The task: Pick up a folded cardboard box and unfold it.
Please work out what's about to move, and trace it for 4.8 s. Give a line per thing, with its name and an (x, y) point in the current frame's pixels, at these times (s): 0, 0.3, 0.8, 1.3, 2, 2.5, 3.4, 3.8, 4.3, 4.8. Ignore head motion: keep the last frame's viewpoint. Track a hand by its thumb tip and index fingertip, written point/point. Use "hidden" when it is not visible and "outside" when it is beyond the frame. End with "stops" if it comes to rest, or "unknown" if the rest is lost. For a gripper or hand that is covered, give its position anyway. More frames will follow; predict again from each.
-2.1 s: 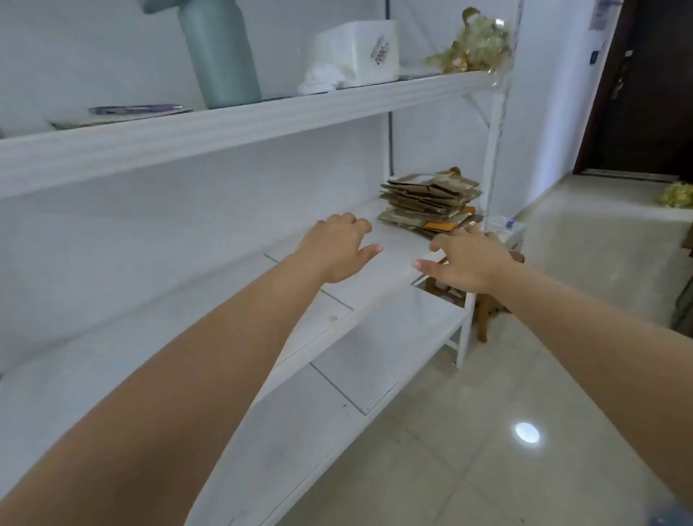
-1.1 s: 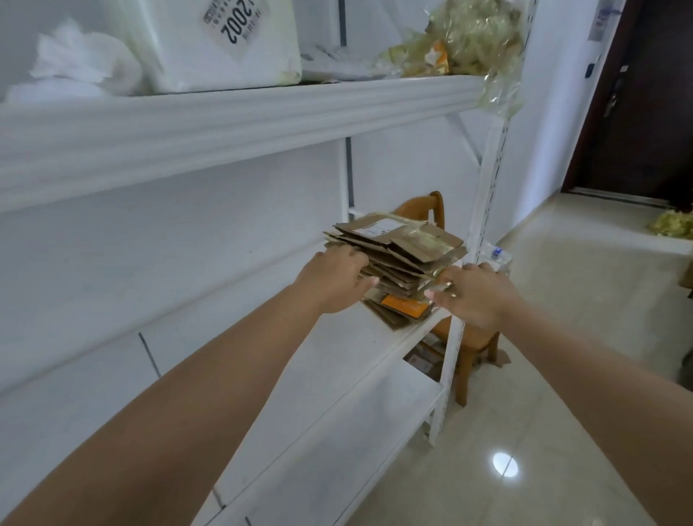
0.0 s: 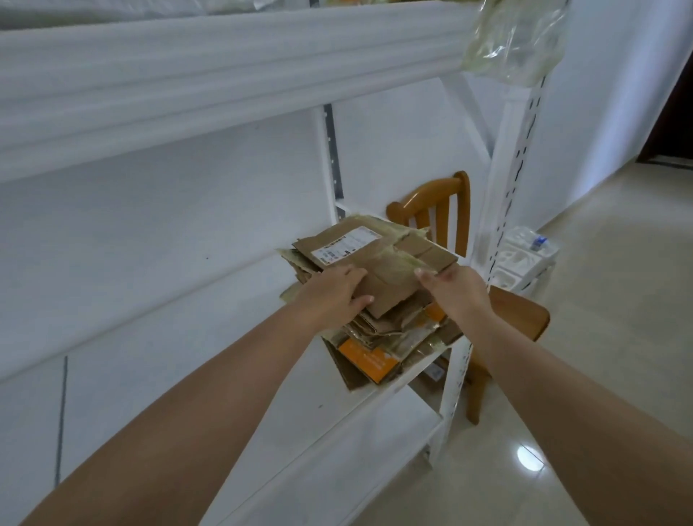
brown cardboard box with white label: (376, 256) (375, 253) (337, 216) (262, 292) outside outside outside outside outside outside
left hand: (371, 293)/(365, 265) (370, 302)/(363, 263) (259, 195)/(235, 183) (153, 282)/(139, 309) outside outside unknown
right hand: (418, 267)/(429, 287) (406, 264)/(414, 260) (405, 221)/(400, 199) (337, 250)/(333, 250) outside outside outside outside outside outside

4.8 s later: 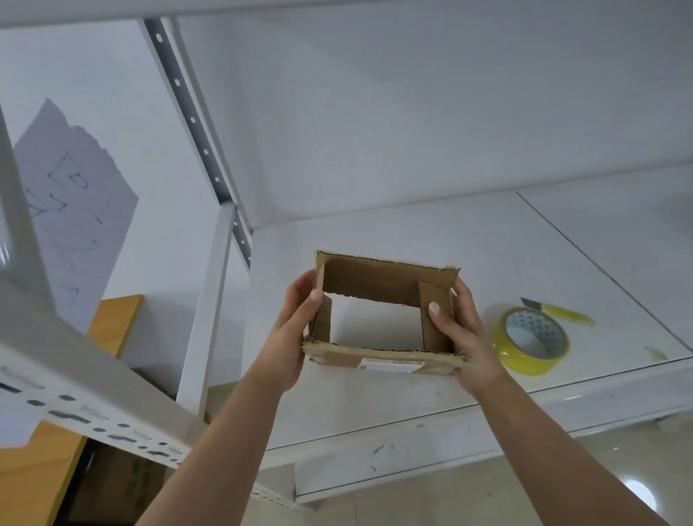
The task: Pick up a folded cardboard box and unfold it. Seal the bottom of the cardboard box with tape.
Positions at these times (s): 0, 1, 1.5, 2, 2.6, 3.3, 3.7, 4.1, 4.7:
brown cardboard box with white label: (382, 314) (381, 356) (383, 358) (386, 356) (387, 356) (386, 370) (383, 360) stops
yellow tape roll: (532, 341) (532, 341) (532, 341) (532, 341) (516, 310) (384, 334) (430, 335) (397, 333) (386, 333)
left hand: (318, 290)/(325, 273) (320, 334)/(312, 304) (338, 339)/(335, 331) (385, 347)/(374, 306) (389, 347)/(373, 306) (348, 309)/(363, 296) (312, 296)/(320, 274) (287, 305)/(286, 284) (309, 333)/(322, 365)
right hand: (428, 306)/(437, 270) (424, 336)/(427, 306) (448, 307)/(423, 317) (452, 319)/(451, 306) (492, 320)/(498, 313) (372, 353)/(398, 351) (375, 311)/(416, 316) (361, 314)/(386, 318) (350, 310)/(366, 312)

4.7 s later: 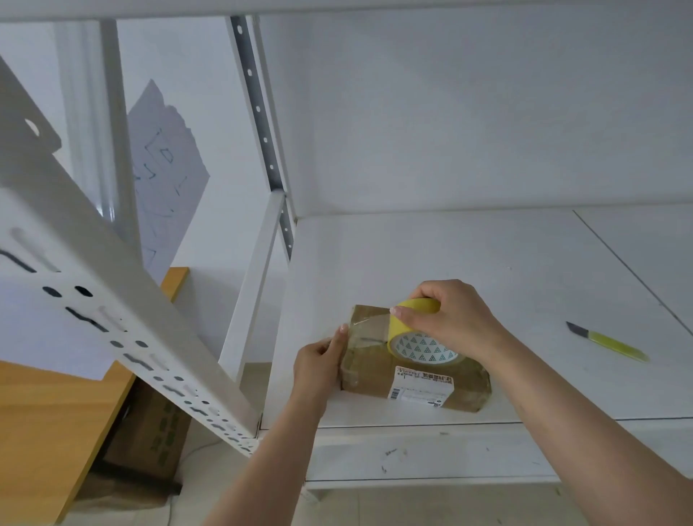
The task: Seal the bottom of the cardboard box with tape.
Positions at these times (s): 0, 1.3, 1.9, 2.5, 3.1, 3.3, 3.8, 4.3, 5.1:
brown cardboard box with white label: (412, 363) (412, 360) (429, 367) (426, 360) (422, 360) (419, 359) (420, 353) (426, 350) (419, 338)
yellow tape roll: (422, 335) (423, 335) (429, 338) (501, 349) (481, 344) (475, 343) (497, 340) (552, 365) (525, 380)
yellow utility knife: (607, 342) (607, 342) (607, 342) (607, 342) (607, 342) (607, 342) (607, 342) (607, 342) (588, 343)
left hand: (344, 324)/(352, 357) (345, 303)/(335, 307) (427, 384)/(387, 293) (442, 397)/(411, 312) (464, 428)/(435, 334) (446, 415)/(436, 336) (445, 380)/(439, 329) (475, 396)/(448, 322) (500, 394)/(493, 338)
right hand: (389, 307)/(404, 311) (391, 309)/(408, 313) (417, 307)/(443, 331) (441, 318)/(490, 324) (456, 315)/(475, 328) (461, 312)/(483, 337) (472, 307)/(516, 323) (503, 331)/(551, 343) (570, 322)/(570, 324)

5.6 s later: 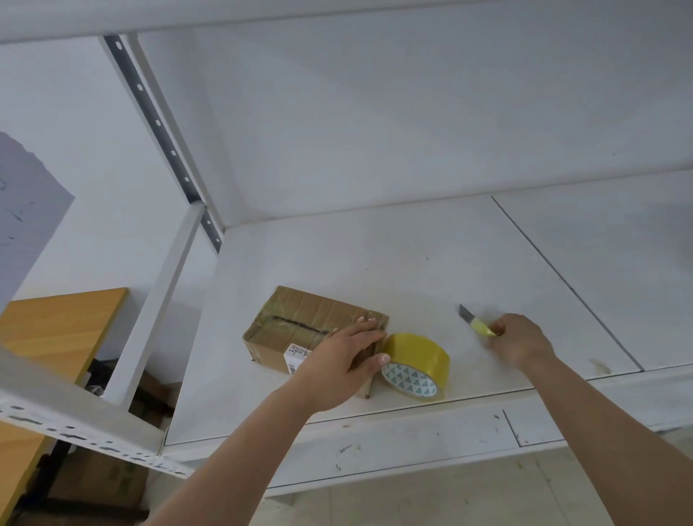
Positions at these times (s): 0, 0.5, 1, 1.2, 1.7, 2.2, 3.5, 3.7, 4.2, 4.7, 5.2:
brown cardboard box with white label: (315, 337) (309, 339) (314, 337) (314, 337) (316, 335) (317, 335) (313, 319) stops
yellow tape roll: (415, 365) (415, 365) (430, 373) (454, 392) (451, 398) (440, 408) (415, 388) (409, 388) (398, 382) (389, 370) (443, 370)
yellow utility knife: (480, 325) (346, 300) (368, 324) (367, 322) (394, 354) (376, 315) (345, 320) (366, 331) (344, 330) (316, 343) (260, 355)
left hand: (385, 353)/(385, 328) (350, 283)/(372, 299) (370, 317)/(367, 347) (370, 315)/(367, 346) (395, 342)/(379, 361) (380, 324)/(370, 329) (394, 331)/(375, 321) (421, 346)/(404, 335) (386, 335)/(381, 339) (340, 329)/(340, 345) (285, 339)/(293, 354)
right hand: (487, 334)/(489, 340) (383, 321)/(387, 315) (393, 348)/(401, 326) (401, 360)/(421, 352) (422, 348)/(424, 355) (421, 353)/(423, 360) (409, 323)/(409, 335) (412, 308)/(399, 335) (397, 312)/(365, 322) (364, 335)/(379, 309) (387, 346)/(408, 334)

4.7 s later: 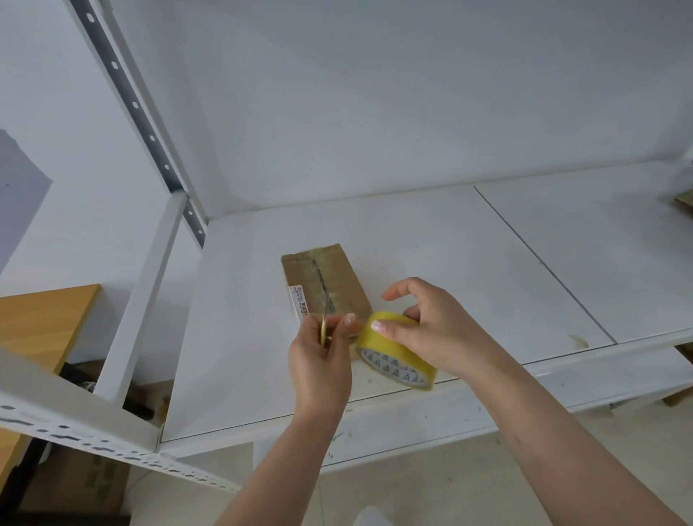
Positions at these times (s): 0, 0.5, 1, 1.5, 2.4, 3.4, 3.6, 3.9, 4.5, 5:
brown cardboard box with white label: (326, 293) (326, 293) (326, 293) (326, 293) (335, 297) (346, 296) (346, 296) (342, 294) stops
yellow tape roll: (395, 351) (445, 349) (427, 329) (420, 338) (421, 349) (459, 346) (466, 347) (461, 345) (438, 335) (438, 313)
yellow utility knife: (324, 328) (267, 341) (267, 351) (289, 359) (366, 295) (381, 321) (366, 303) (377, 308) (369, 293) (359, 321)
left hand: (344, 314)/(345, 329) (288, 326)/(297, 340) (285, 337)/(294, 350) (297, 346)/(306, 369) (366, 291)/(364, 329) (379, 314)/(367, 338) (383, 307)/(366, 326) (384, 339)/(364, 327) (407, 306)/(396, 324) (392, 325)/(398, 333)
right hand: (369, 319)/(382, 293) (391, 328)/(410, 317) (376, 308)/(399, 305) (372, 312)/(395, 313) (393, 325)/(387, 324) (417, 311)/(424, 317) (426, 309)/(436, 317) (426, 305)/(435, 312) (408, 291)/(418, 303) (433, 292)/(437, 280)

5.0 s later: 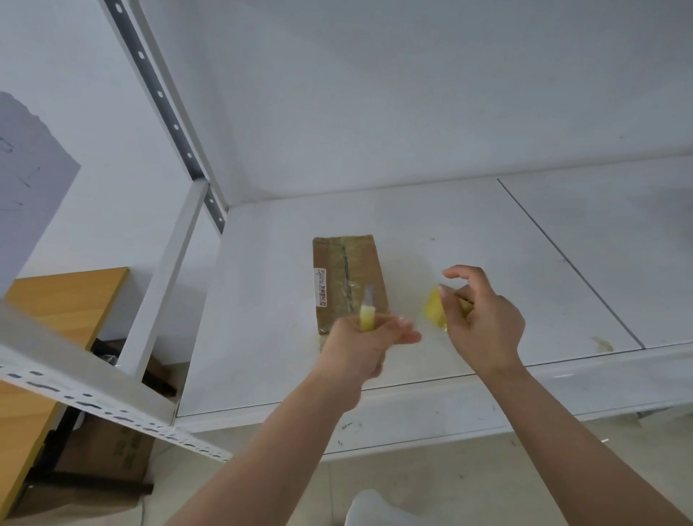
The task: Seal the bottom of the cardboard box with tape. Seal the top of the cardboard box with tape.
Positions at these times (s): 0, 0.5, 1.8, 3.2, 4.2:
brown cardboard box with white label: (350, 285) (350, 285) (325, 305) (325, 293) (318, 299)
yellow tape roll: (448, 307) (477, 326) stops
yellow utility knife: (367, 311) (297, 311) (285, 310) (248, 279) (248, 285)
left hand: (400, 316)/(406, 324) (324, 313)/(325, 308) (306, 288)/(317, 269) (265, 261)/(286, 265) (265, 268)/(287, 272)
right hand: (445, 285)/(449, 273) (399, 303)/(402, 291) (351, 322)/(341, 288) (369, 261)/(344, 254) (359, 270)/(340, 267)

